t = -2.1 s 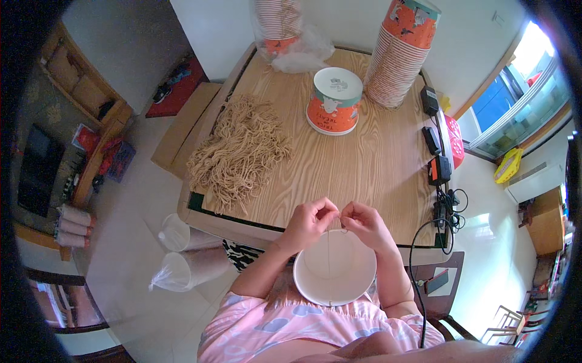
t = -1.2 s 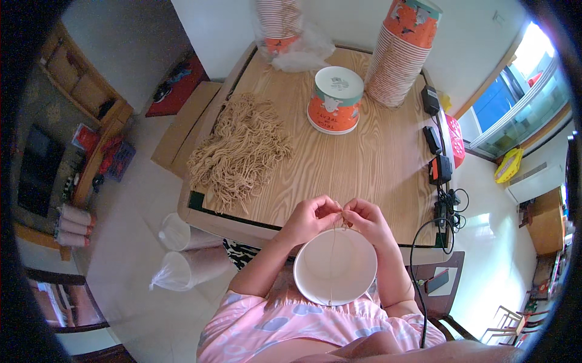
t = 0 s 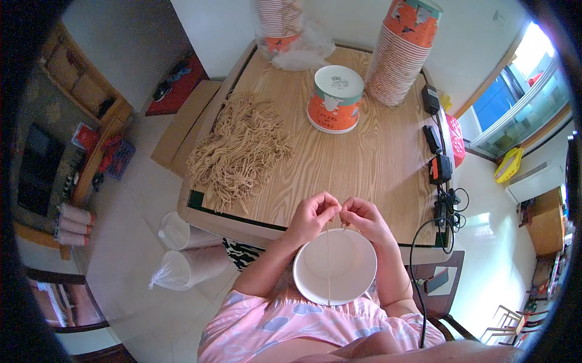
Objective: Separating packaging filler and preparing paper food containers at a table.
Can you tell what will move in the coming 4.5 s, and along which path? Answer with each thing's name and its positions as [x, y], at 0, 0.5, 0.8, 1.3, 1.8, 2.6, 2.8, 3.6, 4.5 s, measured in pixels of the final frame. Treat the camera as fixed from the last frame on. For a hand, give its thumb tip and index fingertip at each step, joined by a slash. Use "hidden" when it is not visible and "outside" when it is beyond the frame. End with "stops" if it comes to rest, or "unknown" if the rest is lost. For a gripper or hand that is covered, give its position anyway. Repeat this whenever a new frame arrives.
orange and teal paper bucket: [335, 267] [330, 267] [330, 267] [330, 266] [330, 263] [328, 267] [339, 260] [335, 237] [341, 232]
tan twine string: [328, 240] [327, 231] [331, 239] [331, 236] [328, 231] [341, 228] [345, 231] [332, 254] [344, 236]
left hand: [339, 208]/[337, 209] [326, 197]/[325, 196] [339, 213]/[336, 213] [335, 210]/[333, 211] [331, 199]/[328, 200] [339, 223]/[336, 222] [344, 227]/[343, 223] [340, 248]/[339, 245] [339, 221]/[332, 219]
right hand: [343, 213]/[342, 216] [343, 219]/[344, 222] [344, 212]/[344, 216] [341, 208]/[340, 214] [340, 215]/[340, 217] [344, 224]/[346, 224] [352, 231]/[354, 227] [349, 253]/[355, 247] [353, 258]/[356, 251]

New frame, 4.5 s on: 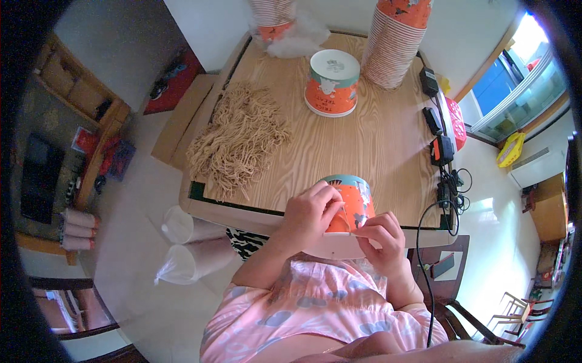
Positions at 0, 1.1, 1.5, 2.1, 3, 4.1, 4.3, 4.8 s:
orange and teal paper bucket: [344, 214] [346, 212] [347, 212] [347, 213] [331, 227] [336, 189] [340, 188] [272, 158]
tan twine string: [346, 218] [350, 212] [349, 212] [350, 212] [348, 194] [339, 150] [332, 146] [288, 104]
left hand: [341, 203]/[334, 201] [345, 198]/[339, 194] [346, 197]/[339, 194] [345, 196]/[341, 194] [333, 185]/[330, 196] [306, 155]/[299, 144] [307, 152]/[300, 137] [287, 86]/[289, 78]
right hand: [357, 241]/[359, 233] [356, 238]/[358, 224] [357, 236]/[358, 223] [359, 237]/[360, 226] [360, 205]/[365, 202] [372, 165]/[379, 170] [377, 166]/[383, 170] [383, 164]/[389, 149]

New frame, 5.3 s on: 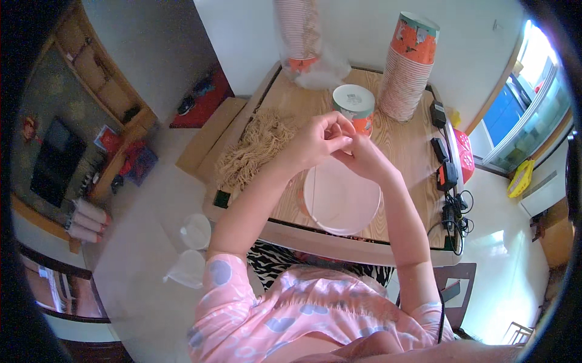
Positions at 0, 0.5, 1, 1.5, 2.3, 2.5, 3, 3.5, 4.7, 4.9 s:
orange and teal paper bucket: [341, 192] [335, 168] [342, 188] [336, 133] [397, 45] [430, 6] [429, 8] [420, 22] [416, 32] [416, 32]
left hand: [348, 143]/[349, 136] [310, 159]/[293, 141] [313, 180]/[318, 169] [305, 162]/[306, 140] [345, 145]/[344, 126] [350, 161]/[351, 152] [352, 166]/[352, 161] [353, 167]/[352, 163] [401, 64]/[395, 64] [402, 64]/[396, 64]
right hand: [336, 151]/[336, 135] [330, 145]/[326, 151] [345, 147]/[341, 147] [368, 130]/[358, 100] [454, 67]/[438, 47] [475, 25]/[464, 10] [456, 9]/[454, 3] [447, 21]/[447, 15] [419, 64]/[420, 63] [420, 66]/[422, 65]

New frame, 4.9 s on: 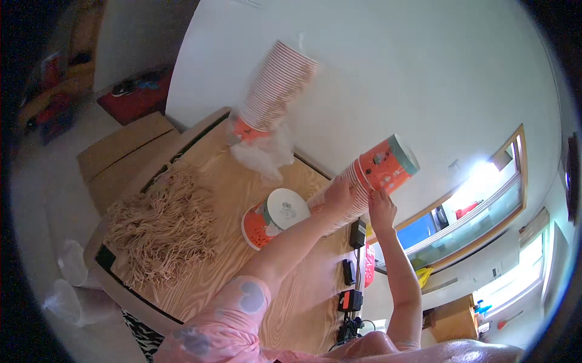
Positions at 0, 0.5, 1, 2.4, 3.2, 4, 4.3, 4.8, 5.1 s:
left hand: [354, 188]/[348, 185] [352, 189]/[350, 188] [352, 187]/[351, 188] [351, 188]/[348, 188] [274, 198]/[273, 194] [248, 256]/[255, 244] stops
right hand: [371, 197]/[374, 196] [372, 196]/[375, 194] [373, 194]/[377, 193] [408, 167]/[411, 157] [387, 170]/[398, 159] [284, 229]/[287, 227] stops

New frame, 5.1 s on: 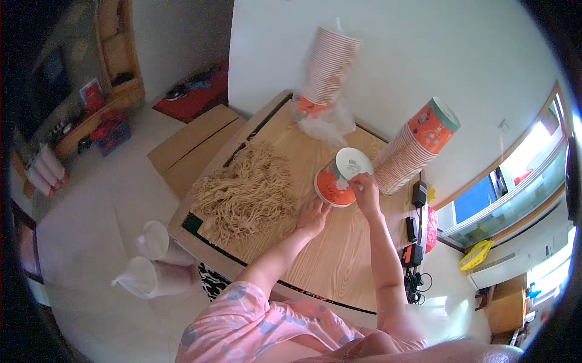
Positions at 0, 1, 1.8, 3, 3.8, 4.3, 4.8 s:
orange and teal paper bucket: [344, 176] [391, 215] [328, 246] [344, 251] stops
tan twine string: hidden hidden hidden [256, 194] [307, 289] [278, 260] [325, 297]
left hand: [324, 212]/[330, 201] [346, 244]/[347, 232] [279, 274]/[279, 268] [256, 184]/[257, 186] [294, 286]/[301, 281] [262, 256]/[263, 253] [317, 297]/[318, 293]
right hand: [353, 184]/[355, 182] [416, 245]/[414, 236] [356, 270]/[351, 267] [359, 281]/[356, 277] [324, 290]/[321, 289] [401, 293]/[399, 295] [331, 300]/[332, 294]

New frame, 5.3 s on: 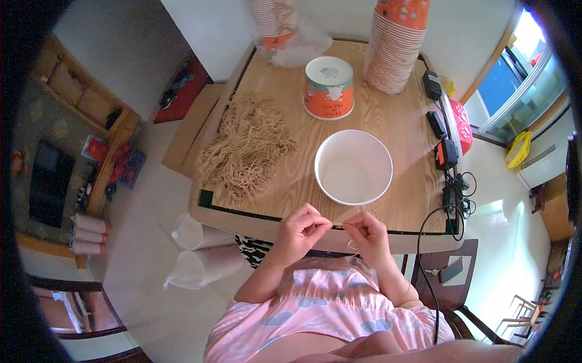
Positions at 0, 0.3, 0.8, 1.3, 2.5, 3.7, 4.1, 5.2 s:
orange and teal paper bucket: [353, 167] [353, 167] [351, 182] stops
tan twine string: [340, 227] [356, 236] [357, 236] [352, 239] [341, 238] [342, 246] [321, 245] [351, 230]
left hand: [328, 226]/[327, 224] [320, 192]/[326, 186] [356, 215]/[361, 203] [350, 201]/[354, 199] [323, 226]/[320, 225] [336, 248]/[344, 249] [325, 221]/[342, 228] [346, 231]/[345, 230]
right hand: [347, 229]/[347, 225] [358, 218]/[360, 218] [378, 207]/[376, 208] [361, 214]/[361, 212] [355, 241]/[355, 238] [335, 262]/[338, 258] [329, 275]/[331, 272] [354, 231]/[357, 224]

